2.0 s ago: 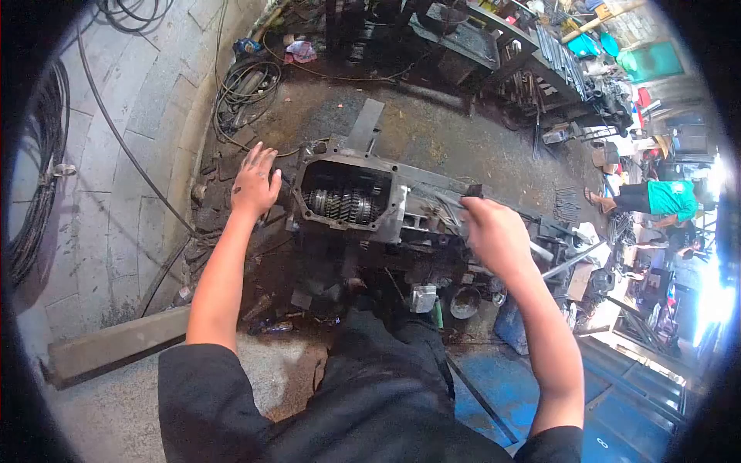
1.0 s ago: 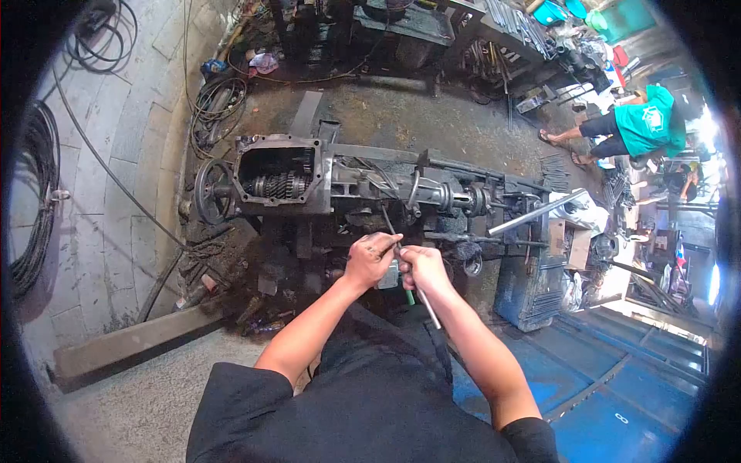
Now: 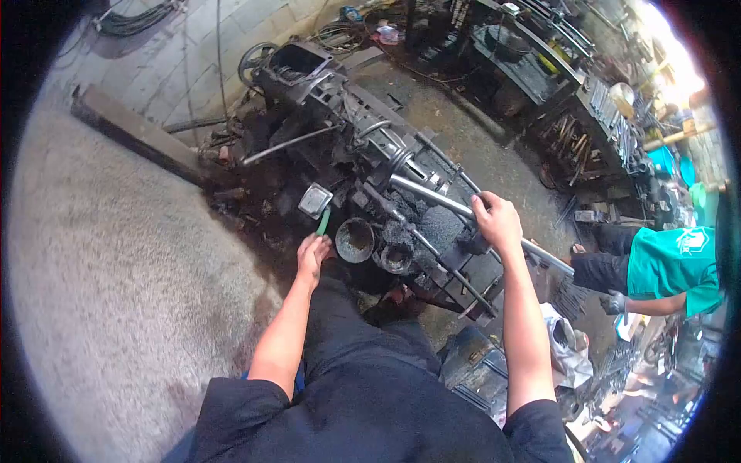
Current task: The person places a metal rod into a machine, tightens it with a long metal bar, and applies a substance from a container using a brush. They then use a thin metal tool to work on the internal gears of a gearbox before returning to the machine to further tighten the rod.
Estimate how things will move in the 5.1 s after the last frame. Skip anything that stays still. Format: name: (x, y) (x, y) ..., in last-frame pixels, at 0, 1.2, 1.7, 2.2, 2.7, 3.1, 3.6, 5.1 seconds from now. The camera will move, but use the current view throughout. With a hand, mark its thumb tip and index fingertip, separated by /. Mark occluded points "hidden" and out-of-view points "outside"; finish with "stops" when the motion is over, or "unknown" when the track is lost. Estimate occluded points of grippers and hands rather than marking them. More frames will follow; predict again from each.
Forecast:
long shiny metal handle bar: (484, 220) (493, 226) (494, 227) (495, 226) (496, 227) (496, 227) stops
left hand: (318, 237)/(318, 232) (339, 248)/(322, 221) (345, 251)/(323, 221) (350, 254)/(324, 221) (351, 253)/(325, 222) (351, 252)/(325, 222) (350, 253)/(325, 222) (348, 262)/(324, 227)
right hand: (475, 199)/(480, 198) (480, 202)/(487, 200) (487, 199)/(488, 191) (486, 200)/(486, 192) (485, 202)/(487, 193) (486, 204)/(489, 195) (488, 205)/(491, 198) (489, 209)/(495, 205)

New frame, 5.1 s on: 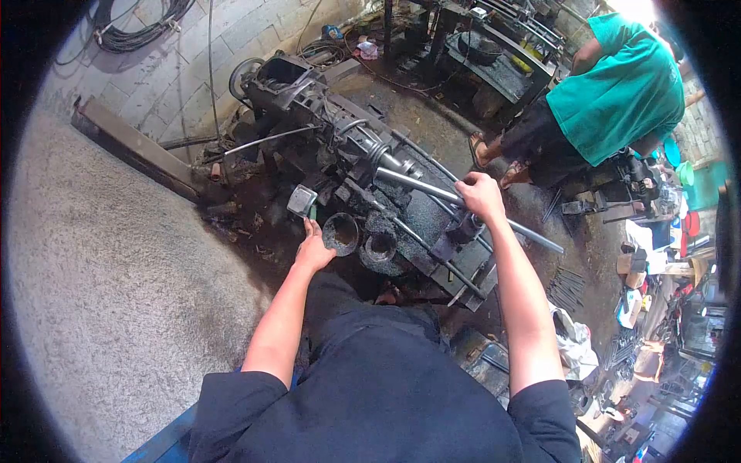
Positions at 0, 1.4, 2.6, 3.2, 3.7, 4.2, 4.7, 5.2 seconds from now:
long shiny metal handle bar: (474, 205) (478, 207) (480, 210) (482, 212) stops
left hand: (333, 251)/(310, 219) (334, 251)/(310, 219) (324, 249)/(307, 216) (318, 251)/(309, 217) (318, 252)/(310, 217) (317, 250)/(309, 220) (312, 236)/(309, 222) (310, 237)/(306, 235)
right hand: (461, 185)/(467, 183) (465, 187)/(471, 185) (474, 193)/(478, 203) (477, 201)/(485, 207) stops

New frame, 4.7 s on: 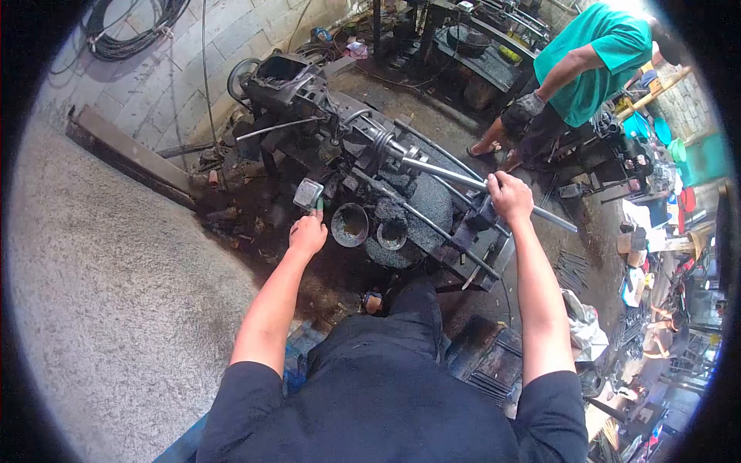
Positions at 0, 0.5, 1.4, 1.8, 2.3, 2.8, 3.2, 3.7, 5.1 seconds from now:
long shiny metal handle bar: (494, 190) (495, 191) (530, 214) (542, 225) (535, 226) (542, 217) (546, 223) (594, 226) (516, 233)
green switch lever: (320, 206) (319, 208) (319, 221) stops
dark steel rod workpiece: (460, 197) (460, 197) (460, 197) (460, 197) (460, 197) (501, 219) (513, 242) (509, 248) (539, 256)
left hand: (324, 225)/(320, 212) (321, 227)/(317, 226) (460, 196)/(453, 191) (482, 205)/(479, 197) (477, 214)/(475, 207) (542, 297)/(523, 298) (546, 158)/(522, 167) (583, 188)/(561, 156) (491, 226)/(487, 218)
right hand: (491, 177)/(498, 182) (491, 176)/(498, 182) (557, 234)/(561, 231) (566, 241)/(568, 242) (565, 227)/(568, 232) (526, 248)/(523, 242) (525, 252)/(522, 244) (527, 261)/(524, 254) (526, 249)/(527, 247)

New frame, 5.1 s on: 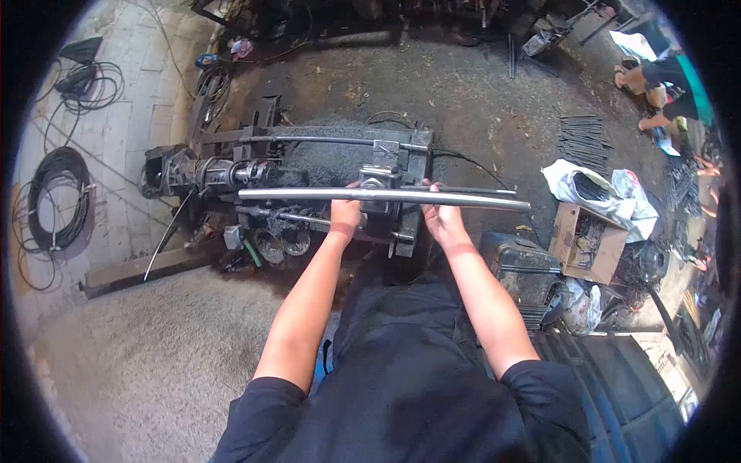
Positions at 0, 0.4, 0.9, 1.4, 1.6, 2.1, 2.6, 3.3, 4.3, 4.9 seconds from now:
long shiny metal handle bar: (382, 194) (382, 194) (382, 194) (382, 194) (382, 194) (365, 188) (362, 189) (320, 208) (348, 195) (346, 188)
dark steel rod workpiece: (457, 189) (444, 203) (447, 205) (382, 191) (359, 186) (356, 183) stops
left hand: (359, 193)/(357, 182) (365, 192)/(366, 180) (367, 186)/(365, 178) (359, 186)/(360, 185) (328, 180)/(330, 177) (312, 177)/(316, 169) (310, 177)/(315, 173) (311, 171)/(315, 171) (331, 294)/(320, 269) (310, 266)/(296, 264)
right hand: (434, 187)/(437, 183) (419, 194)/(423, 188) (415, 196)/(420, 192) (396, 201)/(403, 199) (391, 234)/(393, 218) (360, 194)/(354, 197) (355, 184)/(356, 167) (337, 261)/(354, 257) (387, 110)/(366, 102) (411, 106)/(411, 97)

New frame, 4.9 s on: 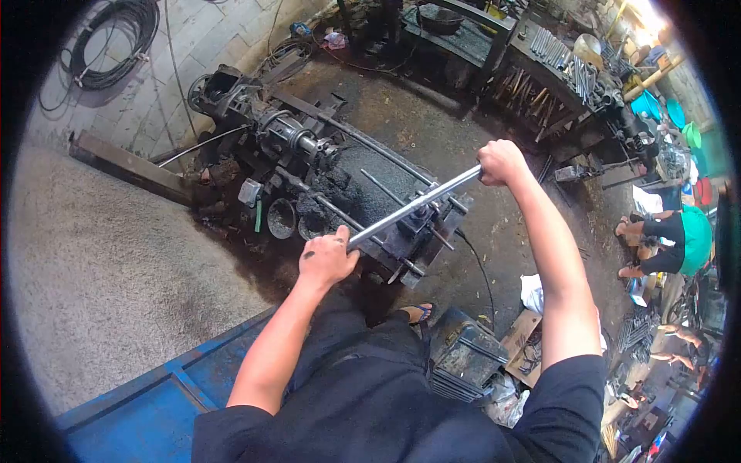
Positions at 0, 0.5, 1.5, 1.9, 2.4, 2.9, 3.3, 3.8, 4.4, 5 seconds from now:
thin flat-handled brush: (396, 273) (396, 273) (396, 273) (396, 273) (396, 273) (396, 273) (398, 276) (386, 281) (358, 271) (350, 238)
left hand: (354, 248)/(341, 240) (341, 231)/(332, 223) (336, 211)/(330, 200) (337, 186)/(338, 179) (343, 166)/(344, 162) (360, 266)/(369, 261) (373, 252)/(383, 246) (343, 203)/(356, 199) (360, 171)/(372, 172) (358, 173)/(364, 173)
right hand: (490, 175)/(492, 168) (496, 186)/(497, 182) (501, 207)/(503, 203) (499, 226)/(504, 222) (489, 243)/(496, 239) (412, 287)/(425, 284) (389, 277)/(402, 287) (375, 289)/(380, 286) (345, 296)/(350, 288) (347, 254)/(348, 250)

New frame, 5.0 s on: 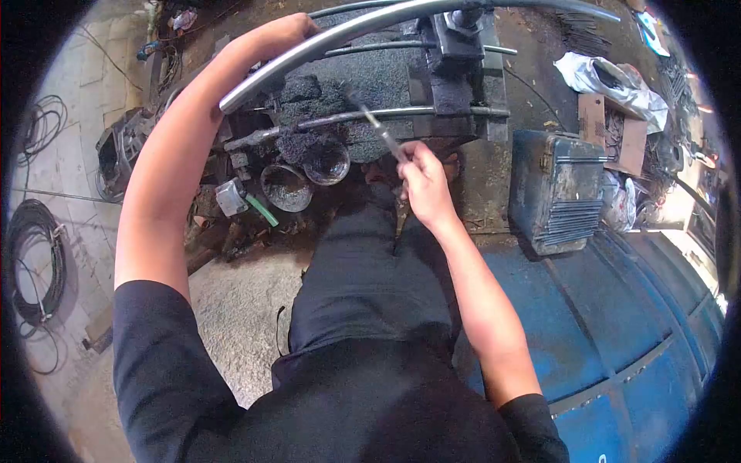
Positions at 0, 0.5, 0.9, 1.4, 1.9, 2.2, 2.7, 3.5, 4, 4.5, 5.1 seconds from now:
thin flat-handled brush: (383, 134) (367, 96) (318, 158) (297, 186) (287, 194) (290, 201) (365, 104) (365, 89) (339, 84) (337, 76) (348, 83)
short brownish metal piece: hidden hidden (321, 30) (327, 44) (327, 44) (324, 45) (324, 44) (324, 43) (253, 18) (321, 142) hidden
left hand: (317, 51)/(323, 47) (315, 50)/(314, 46) (323, 51)/(324, 44) (326, 50)/(332, 44) (325, 50)/(328, 47) (324, 51)/(328, 47) (324, 49)/(328, 45) (322, 50)/(326, 45) (248, 37)/(244, 29) (314, 152)/(311, 143) (418, 141)/(415, 135)
right hand: (399, 157)/(395, 150) (381, 119)/(381, 120) (340, 169)/(343, 166) (313, 211)/(311, 200) (306, 213)/(303, 200) (305, 213)/(303, 202) (368, 120)/(371, 115) (370, 104)/(371, 109) (349, 95)/(352, 99) (345, 82)/(351, 90) (356, 99)/(360, 104)

